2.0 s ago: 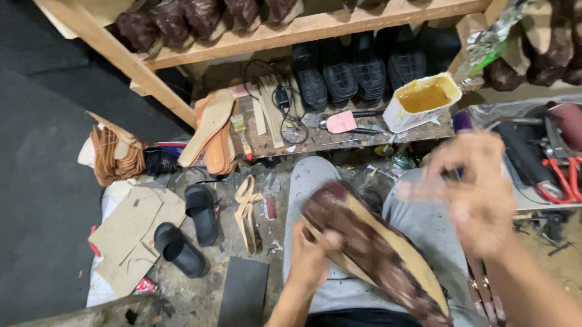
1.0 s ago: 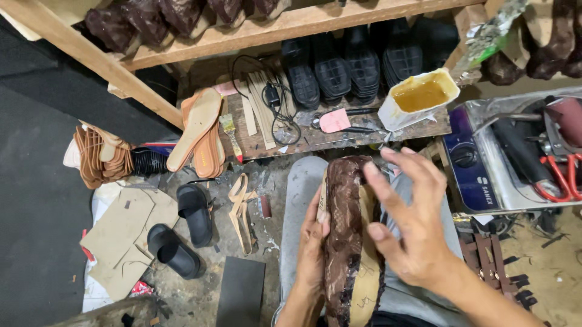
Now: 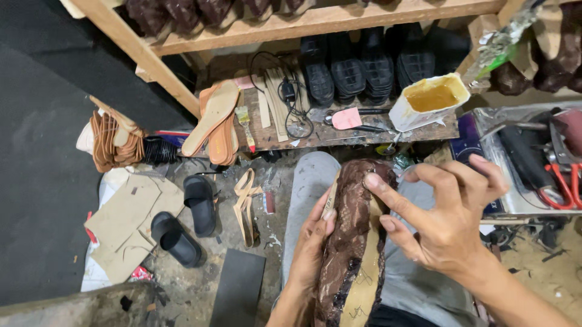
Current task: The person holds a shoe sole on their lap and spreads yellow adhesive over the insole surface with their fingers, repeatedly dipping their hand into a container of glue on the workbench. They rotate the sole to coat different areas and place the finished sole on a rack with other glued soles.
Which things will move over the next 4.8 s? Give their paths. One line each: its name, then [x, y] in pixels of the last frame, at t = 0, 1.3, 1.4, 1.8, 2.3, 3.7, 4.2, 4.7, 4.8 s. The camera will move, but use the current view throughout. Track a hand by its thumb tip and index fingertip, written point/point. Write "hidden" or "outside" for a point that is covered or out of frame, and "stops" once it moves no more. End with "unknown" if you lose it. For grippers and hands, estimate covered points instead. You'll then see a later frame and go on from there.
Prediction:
brown lasted shoe with tan insole: [353, 249] [362, 256] [359, 255] [339, 240] [345, 226] [336, 235] [345, 222] [369, 228] [369, 231]
left hand: [334, 214]/[343, 185] [343, 221]/[349, 190] [338, 221]/[347, 190] [313, 207]/[340, 196] [321, 191]/[338, 169] [316, 208]/[350, 203] [316, 199]/[339, 184] [344, 206]/[357, 183] [345, 211]/[360, 186]
right hand: [379, 217]/[373, 180] [412, 217]/[399, 187] [420, 209]/[406, 189] [457, 114]/[447, 91] [439, 127]/[426, 120] [470, 108]/[463, 86] [448, 117]/[440, 109] [418, 208]/[404, 170] [420, 212]/[407, 173]

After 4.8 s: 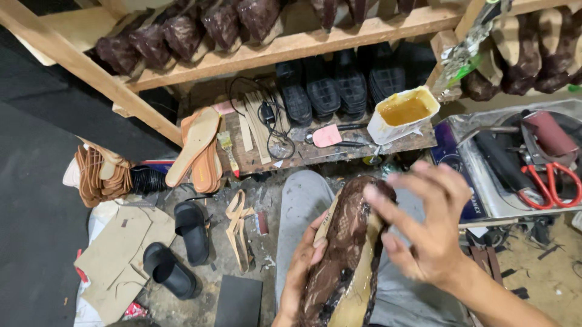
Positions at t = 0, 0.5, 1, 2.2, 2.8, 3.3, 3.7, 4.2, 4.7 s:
brown lasted shoe with tan insole: [346, 258] [344, 268] [325, 259] [346, 264] [345, 261] [329, 258] [324, 255] [328, 249] [349, 256]
left hand: [318, 240]/[334, 210] [308, 248]/[327, 219] [296, 239]/[330, 222] [315, 240]/[332, 215] [313, 242]/[329, 214] [301, 239]/[333, 224] [290, 231]/[324, 218] [292, 232]/[316, 206] [316, 243]/[327, 210]
right hand: [386, 240]/[371, 200] [382, 268]/[363, 229] [423, 178]/[407, 164] [380, 261]/[363, 222] [379, 292]/[355, 256] [390, 254]/[375, 237] [422, 125]/[402, 112] [381, 233]/[360, 210] [378, 275]/[363, 236]

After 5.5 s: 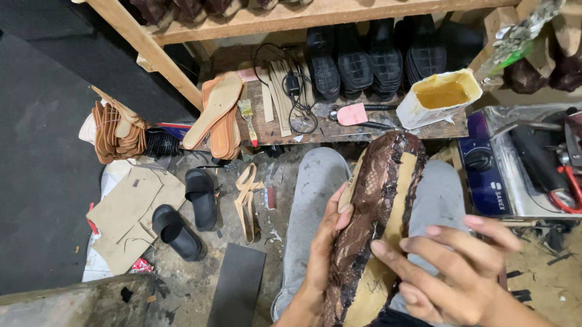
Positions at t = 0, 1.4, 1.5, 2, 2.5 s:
brown lasted shoe with tan insole: [375, 231] [359, 228] [349, 227] [343, 222] [353, 213]
left hand: [344, 211]/[354, 180] [332, 211]/[358, 190] [329, 210]/[361, 195] [313, 198]/[343, 186] [324, 188]/[364, 183]
right hand: [405, 266]/[384, 236] [439, 237]/[417, 212] [483, 145]/[466, 129] [465, 106]/[454, 100] [397, 241]/[362, 232]

